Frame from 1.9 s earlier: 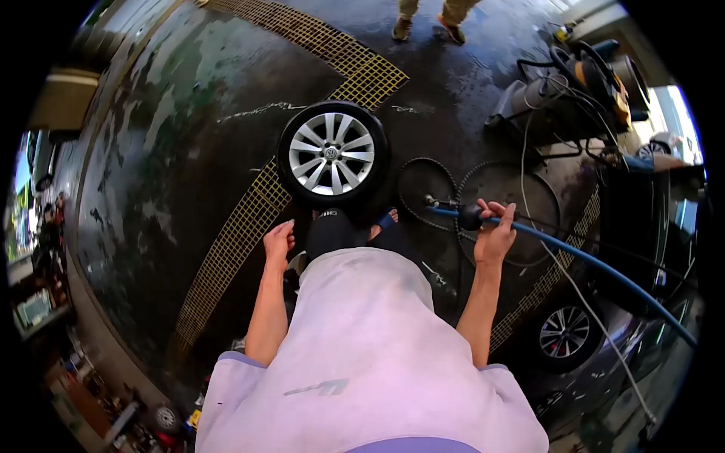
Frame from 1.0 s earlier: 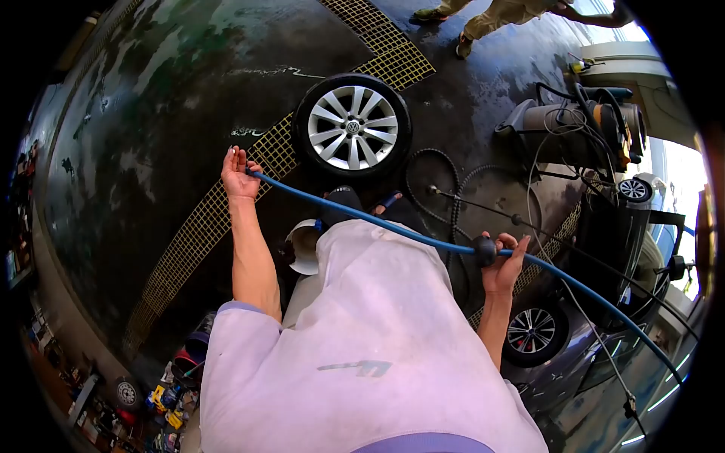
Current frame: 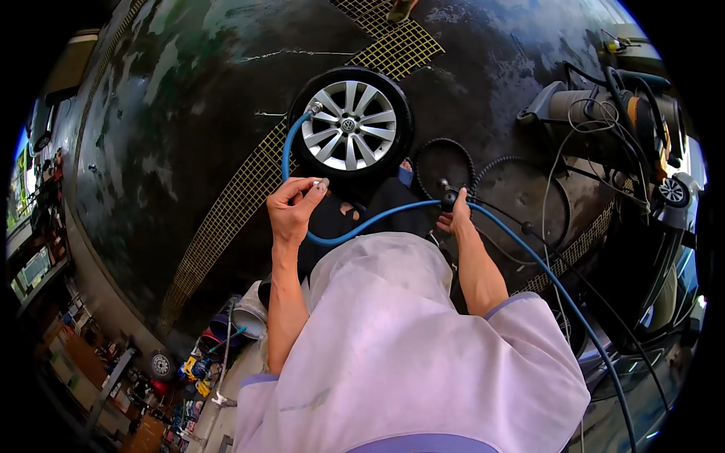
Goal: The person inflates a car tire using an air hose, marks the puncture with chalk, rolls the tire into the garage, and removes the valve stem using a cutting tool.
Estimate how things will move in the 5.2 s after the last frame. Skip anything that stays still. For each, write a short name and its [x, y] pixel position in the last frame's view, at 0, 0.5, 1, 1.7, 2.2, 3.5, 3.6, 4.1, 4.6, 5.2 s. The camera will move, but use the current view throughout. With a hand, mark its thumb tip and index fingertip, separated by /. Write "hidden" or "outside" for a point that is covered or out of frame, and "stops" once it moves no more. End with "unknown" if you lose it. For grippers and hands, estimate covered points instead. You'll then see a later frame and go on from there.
blue air hose: [323, 241] [306, 192] [304, 159] [331, 138] [341, 131] stops
small white chalk piece: [318, 183] [286, 131] [305, 132] [350, 138] [359, 131] [356, 124] [356, 124] [368, 80] [356, 72] [352, 75]
small metal valve tool: [325, 182] [290, 130] [308, 130] [353, 137] [361, 130] hidden hidden [359, 126] stops
left hand: [323, 187]/[321, 180] [289, 131]/[288, 129] [307, 133]/[304, 130] [354, 139]/[350, 133] [361, 133]/[358, 126] stops
right hand: [468, 188]/[455, 206] [460, 223]/[452, 253] [401, 157]/[412, 167] [349, 67]/[354, 63] [351, 60]/[360, 66] [354, 122]/[355, 126] [355, 125]/[356, 125] [367, 80]/[369, 78] [355, 72]/[357, 70] [354, 75]/[354, 74]

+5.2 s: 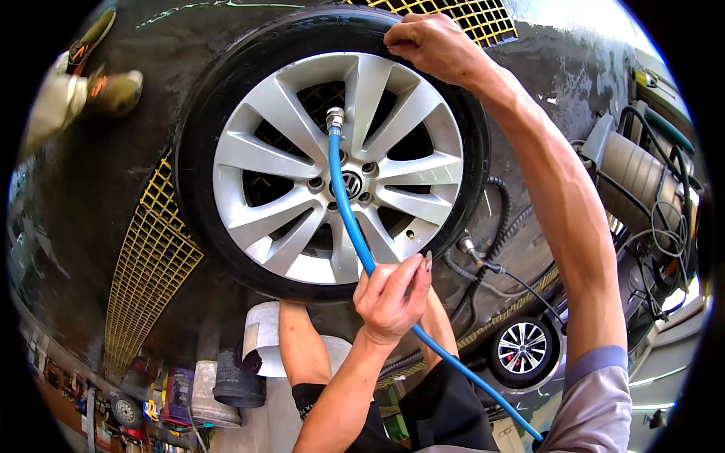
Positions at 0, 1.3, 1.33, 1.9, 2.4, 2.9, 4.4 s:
small white chalk piece: [386, 43] [406, 55] [407, 57] [409, 60] [406, 61] [456, 26] [442, 46]
right hand: [392, 44]/[391, 38] [409, 55]/[406, 47] [411, 56]/[408, 48] [416, 57]/[412, 51] [412, 61]/[409, 56] [462, 30]/[460, 28] [444, 47]/[447, 39]

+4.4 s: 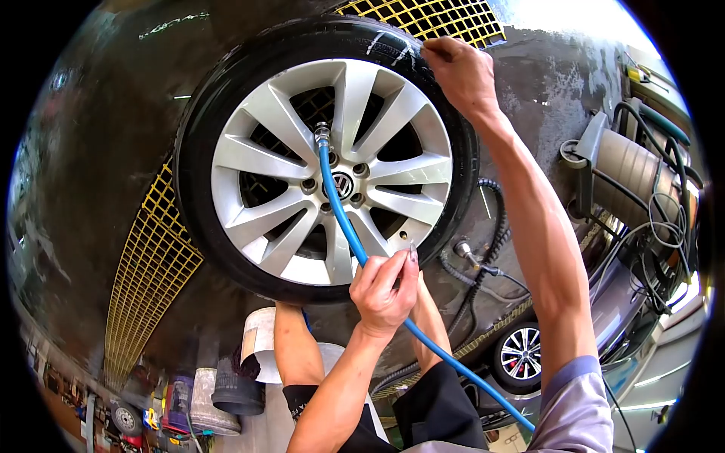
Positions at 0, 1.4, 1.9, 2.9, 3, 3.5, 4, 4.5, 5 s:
blue air hose: [360, 255] [358, 259] [361, 272] [291, 362] [269, 369] [231, 365] [240, 357] [243, 343] [245, 341]
small white chalk piece: [423, 49] [363, 40] [428, 187] hidden hidden [175, 164] [184, 166] [180, 125] [203, 114]
small metal valve tool: [413, 253] [410, 256] [416, 279] [341, 376] [316, 384] [265, 374] [276, 365] [281, 349] [281, 345]
left hand: [410, 255]/[406, 249] [406, 258]/[403, 257] [412, 277]/[408, 276] [337, 371]/[330, 371] [314, 378]/[307, 377] [264, 371]/[258, 367] [275, 362]/[270, 360] [280, 349]/[276, 344] [279, 345]/[277, 342]
right hand: [424, 49]/[427, 42] [370, 46]/[368, 44] [432, 195]/[438, 189] [269, 174]/[280, 165] [217, 164]/[227, 155] [173, 166]/[173, 158] [187, 164]/[185, 158] [187, 127]/[192, 122] [205, 126]/[205, 117]

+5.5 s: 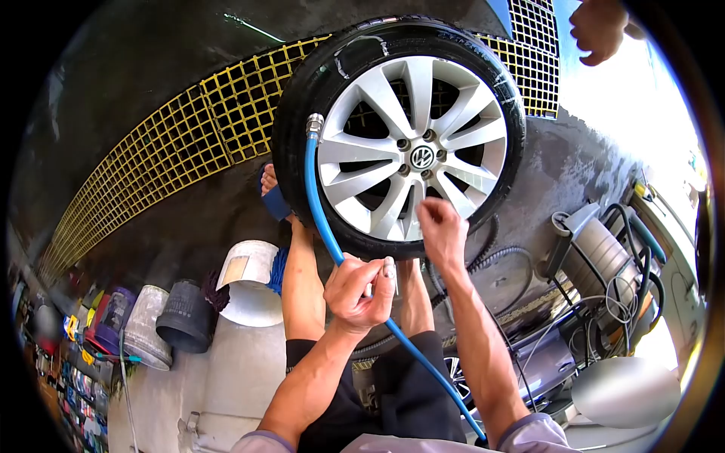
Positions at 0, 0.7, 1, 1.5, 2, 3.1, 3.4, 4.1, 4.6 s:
blue air hose: [336, 256] [390, 399] [390, 403] [354, 371] [375, 364] [384, 361] [382, 360] [364, 372] [340, 382]
small white chalk piece: hidden hidden hidden [462, 232] [461, 230] [489, 205] [489, 210] [419, 275] [410, 265]
small metal valve tool: [389, 266] [429, 393] [420, 395] [379, 368] [402, 368] [411, 367] [409, 366] [392, 375] [371, 386]
left hand: [386, 264]/[384, 264] [430, 392]/[427, 392] [420, 395]/[416, 394] [378, 369]/[377, 367] [399, 367]/[398, 366] [411, 366]/[410, 366] [407, 365]/[406, 365] [391, 373]/[390, 374] [369, 385]/[369, 385]
right hand: [421, 207]/[424, 204] [481, 297]/[482, 292] [477, 281]/[474, 278] [463, 235]/[465, 230] [462, 231]/[462, 229] [488, 207]/[488, 203] [489, 213]/[489, 211] [421, 278]/[422, 273] [382, 281]/[383, 278]

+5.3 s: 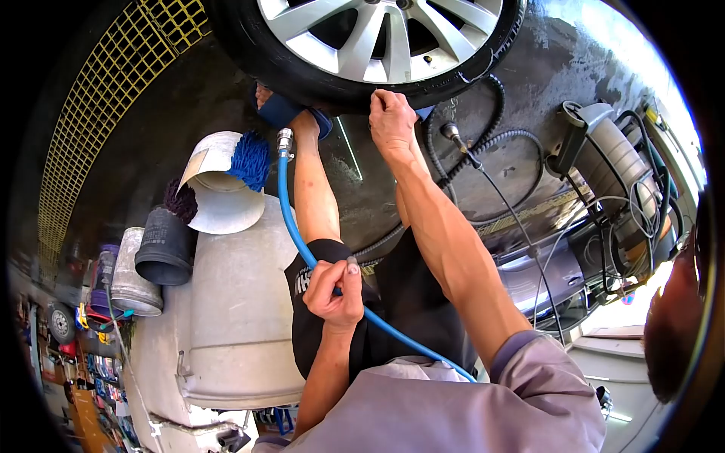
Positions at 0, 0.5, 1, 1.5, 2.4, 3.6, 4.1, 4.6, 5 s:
blue air hose: [309, 260] [321, 254] [312, 266] [361, 303] [497, 287] hidden hidden hidden hidden
small white chalk piece: [375, 94] [418, 96] hidden hidden hidden outside outside outside outside
small metal valve tool: [353, 266] [365, 258] [357, 268] [420, 309] [341, 279] outside hidden hidden hidden
left hand: [351, 263]/[349, 262] [363, 256]/[361, 256] [353, 267]/[353, 268] [419, 310]/[416, 303] [350, 291]/[341, 268] outside outside outside/[290, 445] [290, 415]/[293, 404]
right hand: [376, 96]/[376, 94] [421, 97]/[421, 94] [348, 155]/[348, 154] [435, 322]/[428, 320] [509, 292]/[509, 296] outside outside [521, 371]/[521, 350] [532, 355]/[529, 337]

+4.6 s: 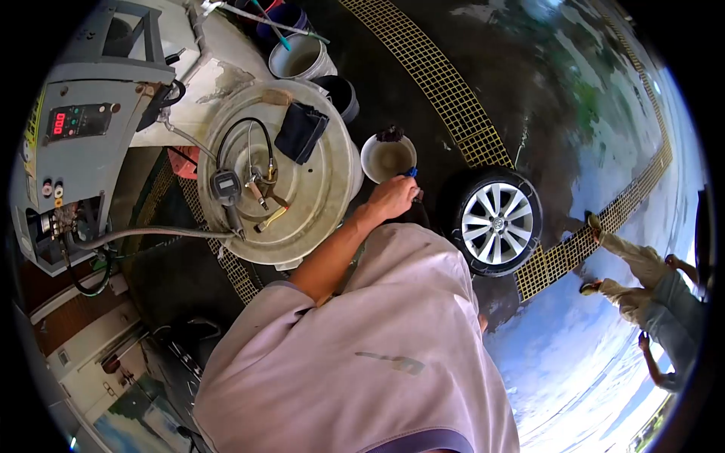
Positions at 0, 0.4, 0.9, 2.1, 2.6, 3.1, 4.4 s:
small white chalk piece: [435, 225] [368, 189] [304, 159] hidden hidden hidden hidden
small metal valve tool: hidden hidden hidden hidden [527, 273] [550, 305] [467, 243]
left hand: [416, 188]/[411, 189] [397, 194]/[388, 197] [305, 161]/[302, 156] [335, 158]/[337, 160] [528, 258]/[527, 273] [550, 303]/[544, 314] [469, 243]/[462, 246]
right hand: [477, 297]/[471, 299] [472, 307]/[466, 309] [478, 327]/[472, 329] [469, 322]/[466, 321] [488, 332]/[485, 328] [499, 337]/[494, 333] [481, 245]/[482, 246]

